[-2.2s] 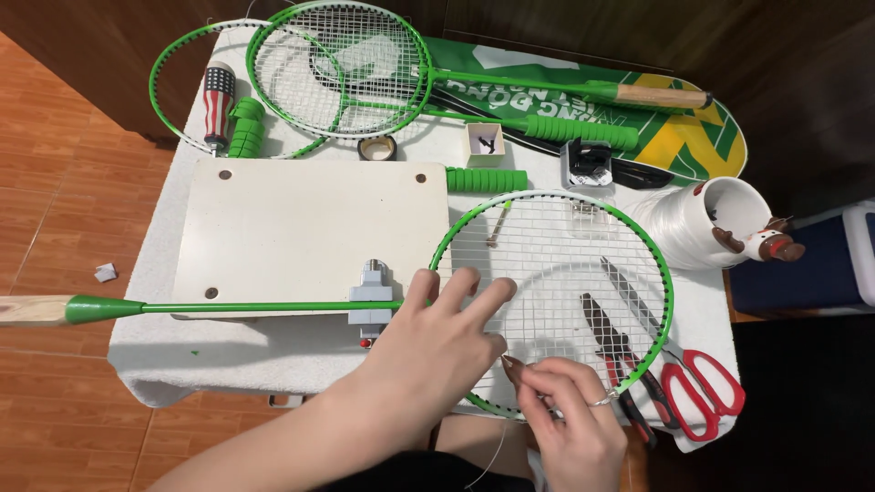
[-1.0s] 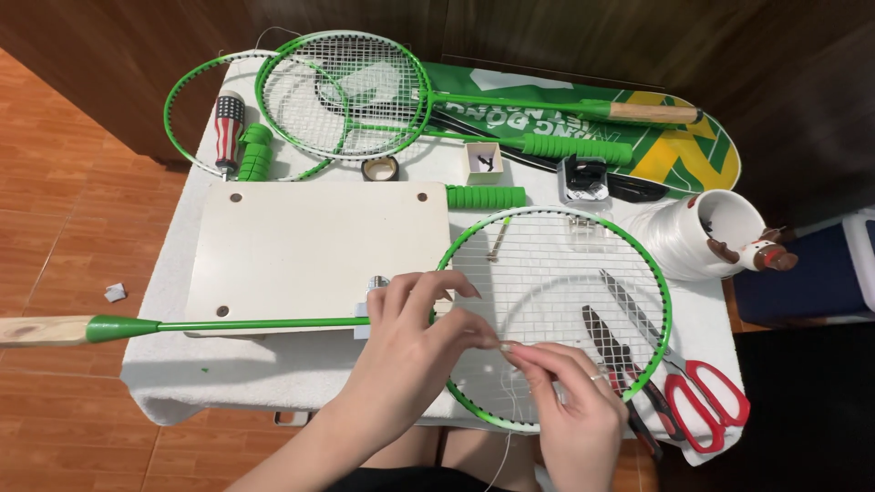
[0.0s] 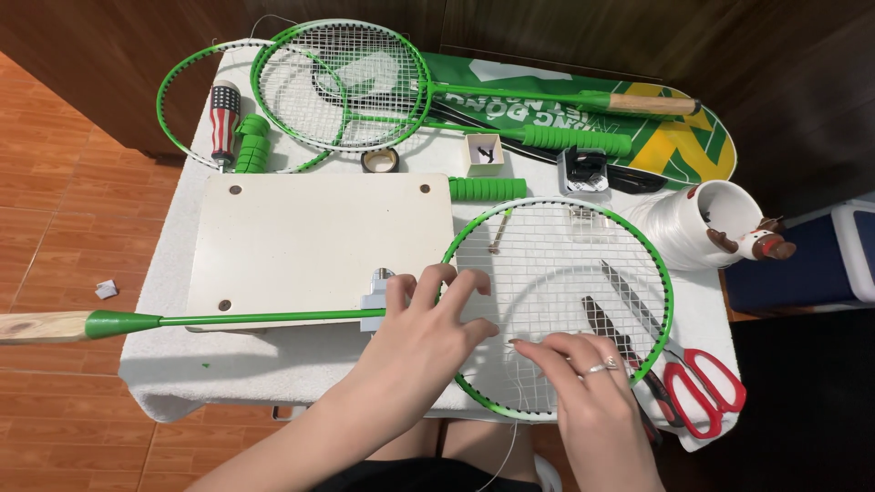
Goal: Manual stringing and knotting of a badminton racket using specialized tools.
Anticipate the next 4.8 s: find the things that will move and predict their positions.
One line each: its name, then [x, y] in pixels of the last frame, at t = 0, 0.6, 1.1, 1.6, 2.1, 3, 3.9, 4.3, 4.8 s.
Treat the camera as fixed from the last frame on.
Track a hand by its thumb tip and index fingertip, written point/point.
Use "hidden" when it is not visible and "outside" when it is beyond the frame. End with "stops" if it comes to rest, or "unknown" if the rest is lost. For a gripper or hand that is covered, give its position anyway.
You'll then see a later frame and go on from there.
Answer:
white racket string: [515, 369] [516, 368] [507, 368] [510, 366] [505, 365] [507, 363] [508, 368] [511, 361] [511, 341]
left hand: [456, 348]/[482, 328] [471, 340]/[465, 335] [475, 325]/[506, 315] [433, 322]/[498, 244] [427, 320]/[492, 245] [458, 302]/[453, 287] [459, 322]/[462, 318] [453, 322]/[450, 308] [504, 235]/[517, 238]
right hand: [565, 385]/[527, 341] [525, 369]/[524, 338] [513, 345]/[519, 318] [520, 320]/[518, 319] [535, 315]/[533, 309] [559, 336]/[567, 324] [525, 358]/[528, 343] [531, 352]/[537, 323] [537, 289]/[522, 281]

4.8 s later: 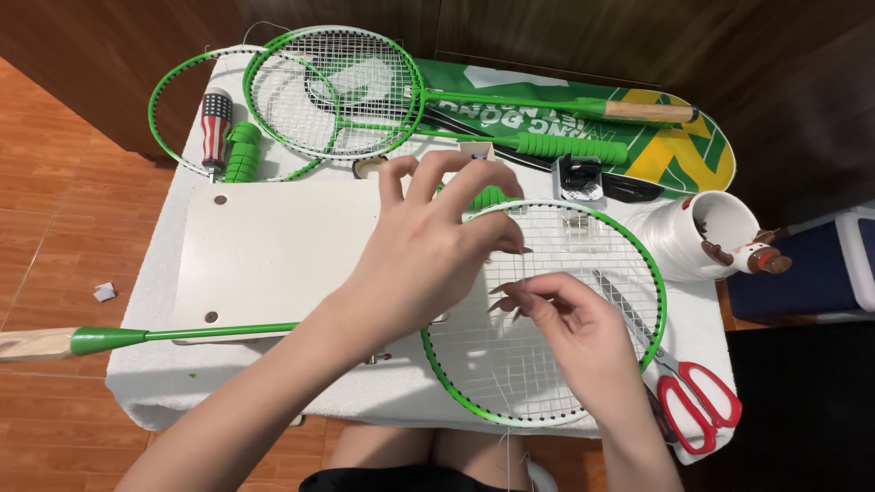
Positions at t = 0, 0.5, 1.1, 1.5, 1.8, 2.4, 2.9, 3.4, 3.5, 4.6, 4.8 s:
white racket string: [500, 353] [491, 346] [487, 349] [482, 349] [484, 351] [486, 348] [490, 337] stops
left hand: [491, 245]/[504, 249] [429, 278]/[447, 249] [436, 303]/[451, 288] [432, 311]/[461, 297] [441, 302]/[451, 300] [453, 304]/[455, 312] [468, 262]/[482, 262] [435, 286]/[458, 281] [432, 287]/[462, 281] [486, 280]/[484, 265] [515, 266]/[523, 244]
right hand: [529, 298]/[514, 290] [543, 295]/[532, 283] [533, 353]/[520, 320] [525, 358]/[506, 319] [520, 355]/[512, 324] [518, 352]/[512, 321] [522, 295]/[517, 277] [525, 317]/[523, 304] [523, 319]/[523, 304] [531, 306]/[527, 280] [513, 294]/[511, 277]

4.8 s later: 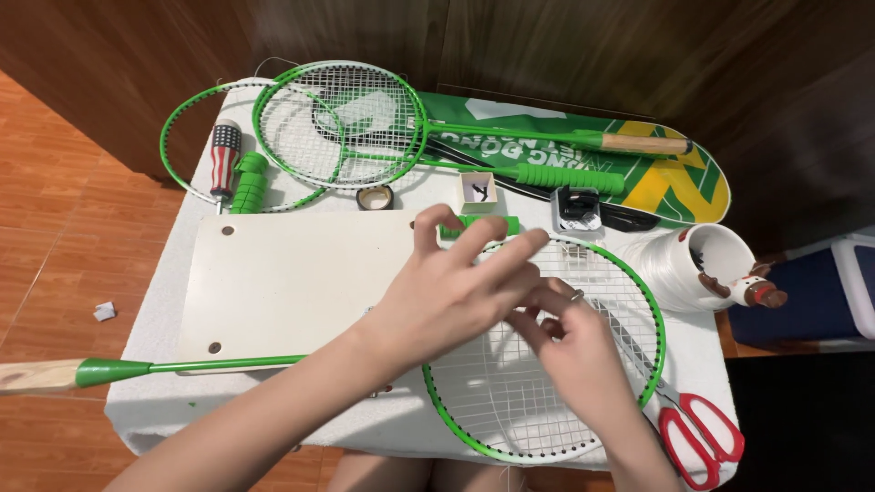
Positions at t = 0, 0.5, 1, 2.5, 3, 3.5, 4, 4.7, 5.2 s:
white racket string: [489, 362] [489, 354] [483, 350] [483, 347] [486, 347] [482, 351] [481, 349] [495, 343] [496, 339]
left hand: [513, 292]/[521, 271] [437, 269]/[463, 247] [485, 313]/[482, 292] [452, 279]/[460, 282] [457, 288]/[455, 287] [481, 280]/[478, 270] [489, 258]/[500, 235] [444, 281]/[463, 268] [460, 265]/[484, 233]
right hand: [512, 318]/[510, 300] [522, 308]/[522, 290] [519, 317]/[517, 289] [510, 332]/[514, 316] [508, 334]/[510, 313] [548, 304]/[543, 281] [501, 289]/[497, 282] [520, 263]/[514, 262] [519, 259]/[517, 249]

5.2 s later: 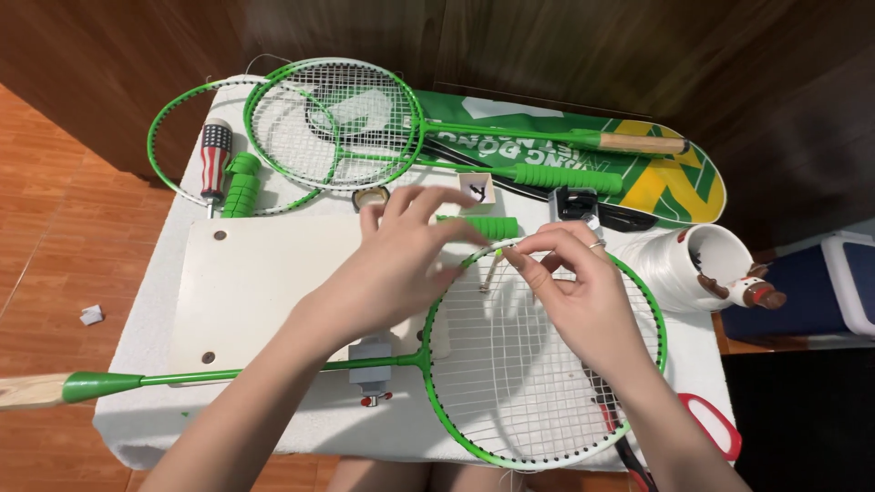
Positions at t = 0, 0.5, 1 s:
left hand: [457, 267]/[482, 234] [507, 279]/[503, 270] [478, 274]/[484, 265]
right hand: [517, 261]/[515, 250] [519, 298]/[509, 260] [509, 310]/[510, 297]

